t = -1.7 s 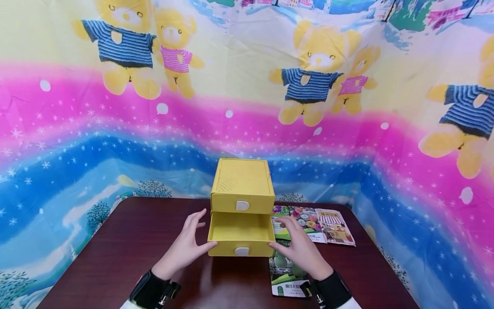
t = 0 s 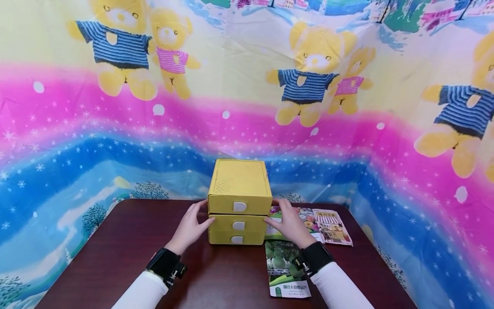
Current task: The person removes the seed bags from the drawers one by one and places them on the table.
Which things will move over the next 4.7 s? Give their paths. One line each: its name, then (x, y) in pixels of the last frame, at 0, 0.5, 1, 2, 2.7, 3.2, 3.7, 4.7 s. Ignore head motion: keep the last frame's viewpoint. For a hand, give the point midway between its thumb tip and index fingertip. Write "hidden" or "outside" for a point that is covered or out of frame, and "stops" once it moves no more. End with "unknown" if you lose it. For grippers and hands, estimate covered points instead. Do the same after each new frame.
yellow bottom drawer: (237, 239) (237, 239) (237, 239) (237, 239) (235, 238) (235, 238) (235, 242) (236, 252)
right hand: (268, 210) (268, 208) (268, 209) (242, 241) (234, 245) (234, 247) (234, 257) (232, 281)

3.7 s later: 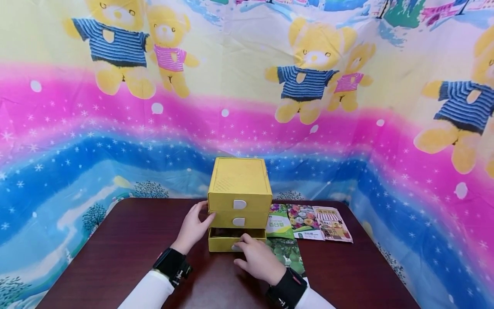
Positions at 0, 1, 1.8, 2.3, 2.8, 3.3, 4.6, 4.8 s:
yellow bottom drawer: (235, 240) (237, 250) (236, 257) stops
right hand: (234, 255) (233, 279) (233, 293) (233, 296) (235, 271) (238, 262) (237, 271) (237, 268)

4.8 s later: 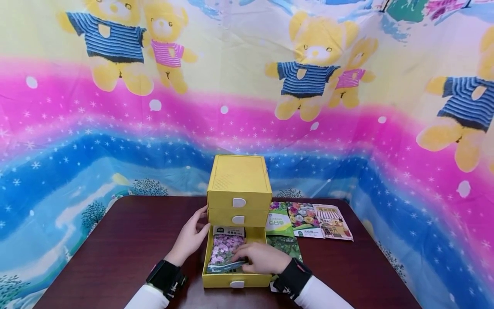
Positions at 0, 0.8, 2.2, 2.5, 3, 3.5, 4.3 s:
purple flower seed packet: (227, 250) (233, 244) (301, 233) (312, 235) (321, 240) (323, 243) (327, 246)
right hand: (236, 267) (243, 249) (319, 219) (332, 224) (340, 230) (345, 237) (353, 244)

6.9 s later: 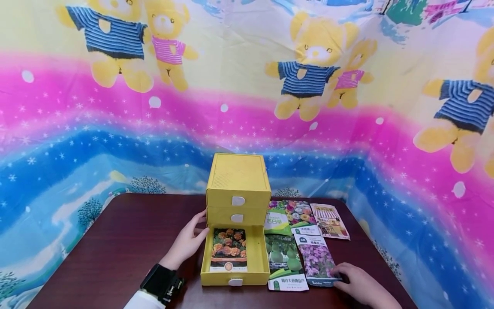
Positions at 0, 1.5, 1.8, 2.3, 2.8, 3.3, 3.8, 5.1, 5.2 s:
orange marigold seed packet: (228, 249) (228, 249) (229, 250) (229, 250) (231, 248) (230, 248) (231, 248) (232, 240) (233, 238)
right hand: (330, 281) (244, 261) (242, 265) (240, 267) (239, 264) (239, 265) (241, 266) (244, 249) (246, 246)

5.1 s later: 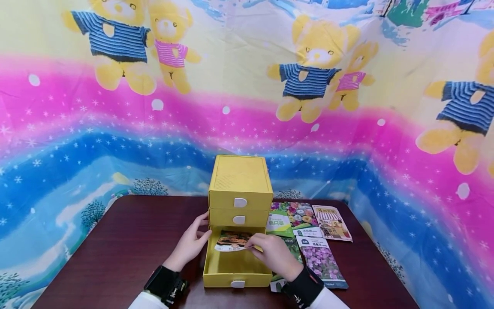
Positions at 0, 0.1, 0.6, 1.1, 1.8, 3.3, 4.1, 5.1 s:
orange marigold seed packet: (234, 241) (235, 239) (240, 240) (251, 231) (276, 221) (350, 238) (355, 245) (351, 258)
right hand: (247, 251) (248, 248) (253, 242) (269, 234) (298, 225) (373, 242) (379, 251) (374, 274)

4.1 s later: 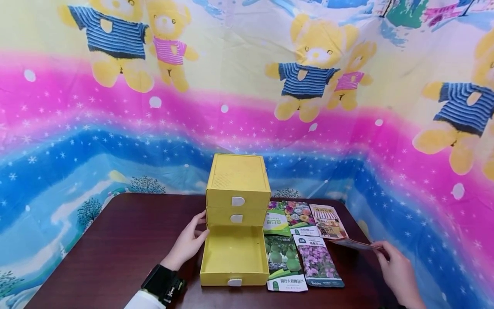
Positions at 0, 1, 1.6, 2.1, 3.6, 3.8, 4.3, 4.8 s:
orange marigold seed packet: (352, 245) (347, 257) (348, 262) stops
left hand: (208, 222) (208, 222) (208, 222) (208, 222) (212, 240) (212, 246) (211, 253) (210, 253)
right hand: (375, 250) (370, 273) (368, 283) (361, 279) (264, 252) (262, 258) (261, 263) (260, 263)

